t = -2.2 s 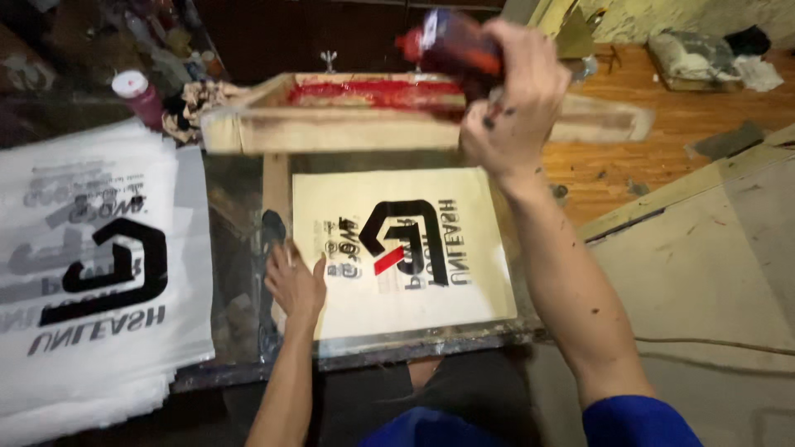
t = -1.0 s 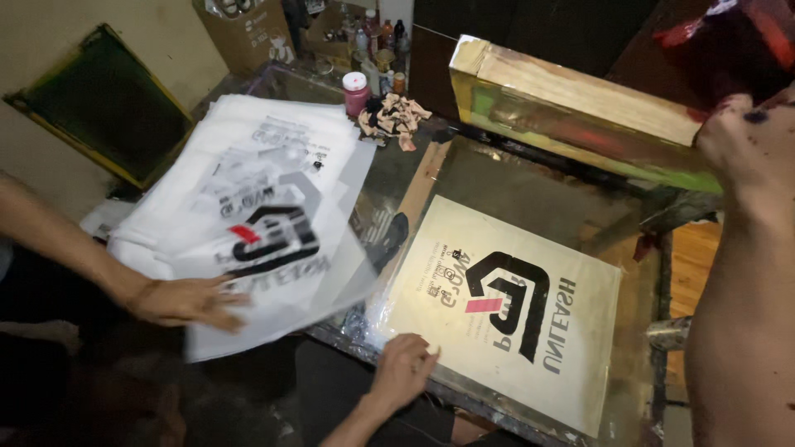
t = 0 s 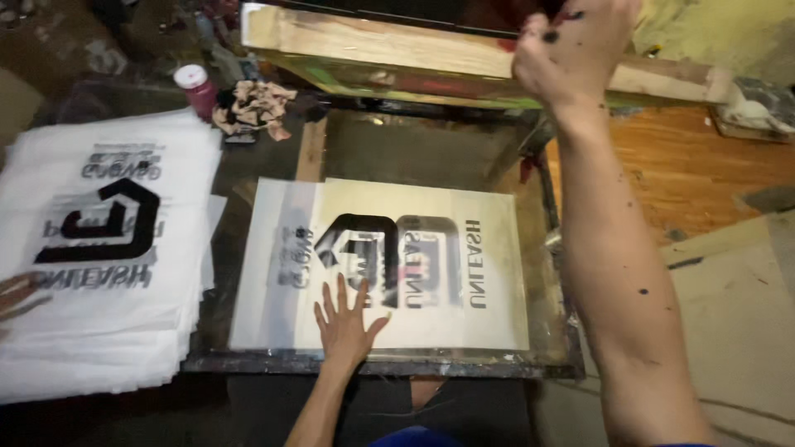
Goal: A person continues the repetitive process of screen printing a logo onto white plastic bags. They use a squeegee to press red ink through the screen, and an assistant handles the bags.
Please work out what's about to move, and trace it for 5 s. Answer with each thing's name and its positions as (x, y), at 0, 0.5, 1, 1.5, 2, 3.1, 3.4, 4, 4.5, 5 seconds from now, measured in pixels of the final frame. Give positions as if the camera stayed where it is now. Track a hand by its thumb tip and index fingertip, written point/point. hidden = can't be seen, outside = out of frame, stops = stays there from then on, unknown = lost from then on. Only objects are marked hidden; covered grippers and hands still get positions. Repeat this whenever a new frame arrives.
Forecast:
wooden screen printing frame: (466, 68) (457, 63) (453, 61) (453, 62) (451, 92) (413, 213) (408, 217) (415, 181) (454, 125) (457, 85)
red ink-stained squeegee: (537, 10) (522, 3) outside outside (502, 19) (399, 294) (406, 215) (465, 253) (501, 51) outside
white plastic bag with logo: (348, 263) (408, 263) (410, 264) (411, 264) (411, 265) hidden hidden (397, 309) (356, 278) outside
left hand: (390, 320)/(365, 283) (446, 322)/(420, 285) (452, 320)/(424, 284) (453, 321)/(425, 284) (430, 307)/(403, 272) (336, 330)/(305, 344) (338, 328)/(303, 345) (314, 277)/(307, 286) (273, 264)/(274, 262) (291, 279)/(258, 256)
right hand: (545, 25)/(566, 41) (545, 33)/(568, 26) (543, 40)/(562, 25) (539, 39)/(552, 6) (528, 81)/(543, 13) (421, 307)/(401, 273) (419, 230)/(414, 207) (471, 271)/(478, 251) (517, 125)/(532, 40) (534, 77)/outside

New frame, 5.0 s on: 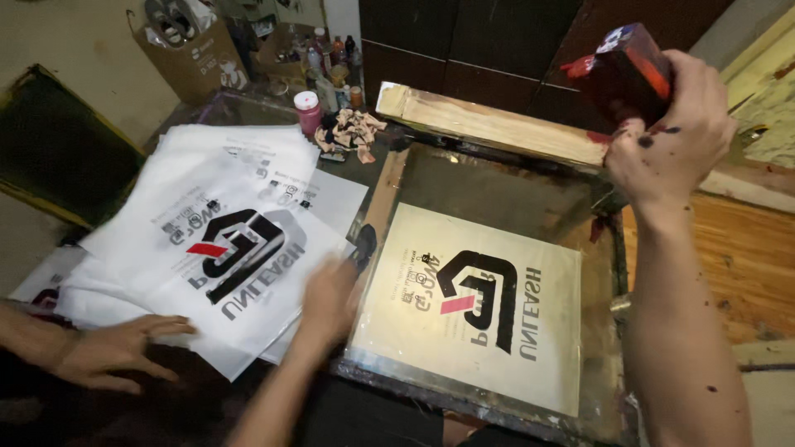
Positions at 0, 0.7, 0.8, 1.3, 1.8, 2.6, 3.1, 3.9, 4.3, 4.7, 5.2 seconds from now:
wooden screen printing frame: (559, 143) (550, 128) (552, 126) (568, 131) (567, 127) (561, 128) (564, 129) (481, 250) (482, 249) (481, 246) (492, 245)
red ink-stained squeegee: (624, 77) (627, 59) (628, 58) (631, 77) (629, 81) (623, 74) (627, 73) (509, 258) (465, 312) (454, 327) (476, 319)
white plastic bag with logo: (311, 205) (258, 257) (260, 253) (376, 262) (468, 301) (474, 302) (473, 301) hidden hidden hidden hidden
left hand: (361, 289)/(337, 263) (286, 388)/(274, 340) (268, 372)/(264, 335) (374, 329)/(362, 299) (442, 358)/(431, 322) (433, 340)/(428, 305) (433, 339)/(429, 305) (386, 339)/(361, 336) (388, 344)/(360, 341) (387, 349)/(358, 345) (388, 334)/(360, 341)
right hand: (637, 146)/(659, 76) (645, 111)/(665, 56) (647, 115)/(665, 57) (657, 114)/(681, 93) (655, 114)/(676, 97) (652, 113)/(669, 70) (652, 116)/(670, 56) (515, 274)/(512, 248) (486, 320)/(472, 299) (478, 339)/(461, 307) (493, 338)/(483, 309)

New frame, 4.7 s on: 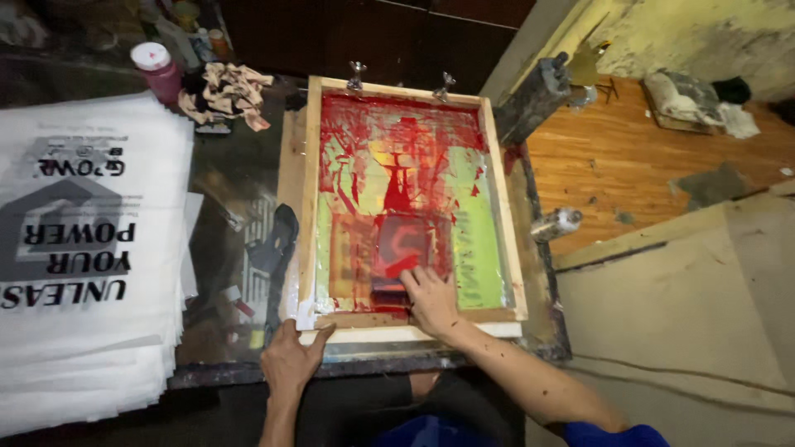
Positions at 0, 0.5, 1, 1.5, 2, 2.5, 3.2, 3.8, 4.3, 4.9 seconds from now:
wooden screen printing frame: (405, 202) (420, 202) (464, 129) (469, 78) (467, 73) (465, 68) (480, 76) stops
red ink-stained squeegee: (397, 293) (419, 281) (511, 77) outside outside outside (528, 11) (525, 15) (520, 6) (521, 9)
white plastic bag with logo: hidden hidden (411, 258) (109, 302) (104, 368) outside hidden hidden hidden hidden
white plastic bag with logo: (75, 236) (75, 236) (75, 236) (75, 236) (75, 236) (75, 236) (380, 251) (399, 258) (414, 261) (411, 263)
left hand: (332, 334)/(299, 340) (330, 320)/(301, 337) (321, 276)/(317, 256) (132, 227)/(86, 202) (286, 336)/(274, 320) (183, 369)/(109, 323) (337, 318)/(324, 287) (386, 310)/(355, 276) (417, 323)/(389, 284) (415, 325)/(387, 285)
right hand: (423, 298)/(400, 271) (438, 295)/(424, 270) (530, 150)/(542, 83) (555, 68)/outside (562, 42)/outside (559, 34)/outside (555, 36)/(580, 28) (542, 28)/(566, 31) (548, 34)/(570, 15) (549, 41)/(571, 15)

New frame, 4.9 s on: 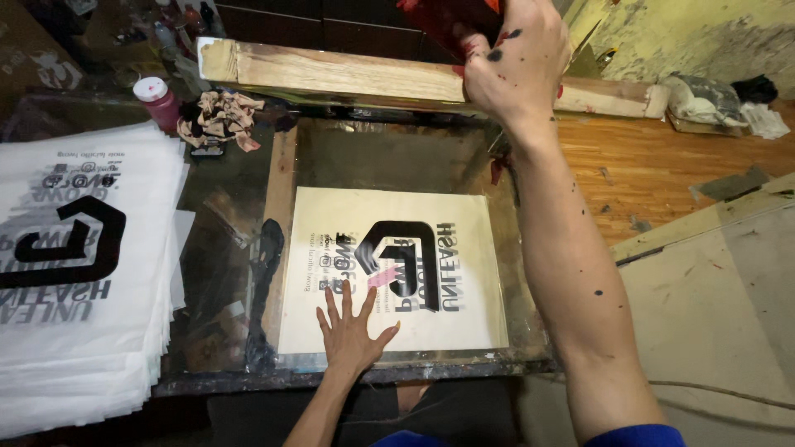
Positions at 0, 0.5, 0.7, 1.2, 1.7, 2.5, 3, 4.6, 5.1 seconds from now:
wooden screen printing frame: (422, 83) (401, 169) (398, 213) (387, 207) (388, 210) (410, 146) (410, 96) (414, 69) (423, 69)
red ink-stained squeegee: (453, 22) (434, 203) (411, 237) (385, 279) (384, 223) (463, 126) (474, 23) outside hidden
white plastic bag with logo: (393, 271) (387, 292) hidden hidden hidden (399, 274) (258, 308) hidden hidden
white plastic bag with logo: (65, 251) (65, 251) (65, 251) (65, 251) (65, 251) (65, 251) (65, 251) (67, 268) (290, 303)
left hand: (399, 333)/(373, 294) (333, 312)/(310, 293) (315, 328)/(281, 319) (321, 338)/(289, 346) (321, 342)/(287, 348) (322, 260)/(297, 236) (157, 300)/(145, 273) (223, 328)/(176, 303) (369, 306)/(356, 282)
right hand: (485, 50)/(500, 25) (466, 225)/(451, 188) (419, 255)/(412, 231) (408, 296)/(389, 266) (395, 245)/(388, 220) (493, 171)/(481, 120) (507, 73)/(499, 1) (505, 19)/outside unknown

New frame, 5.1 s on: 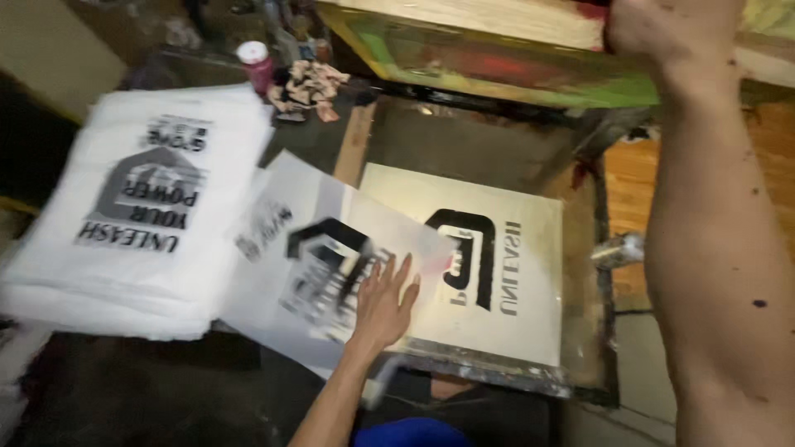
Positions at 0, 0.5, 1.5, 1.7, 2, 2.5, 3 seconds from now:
wooden screen printing frame: (507, 48) (515, 50) (469, 157) (462, 174) (452, 196) stops
red ink-stained squeegee: hidden hidden hidden hidden (470, 251) (429, 269) (437, 233)
white plastic bag with logo: (333, 273) (437, 260) (442, 256) (443, 257) (425, 325) hidden hidden
left hand: (408, 292)/(399, 265) (455, 268)/(430, 236) (439, 322)/(398, 283) (418, 308)/(390, 278) (349, 295)/(333, 281) (357, 314)/(327, 313) (360, 318)/(326, 315)

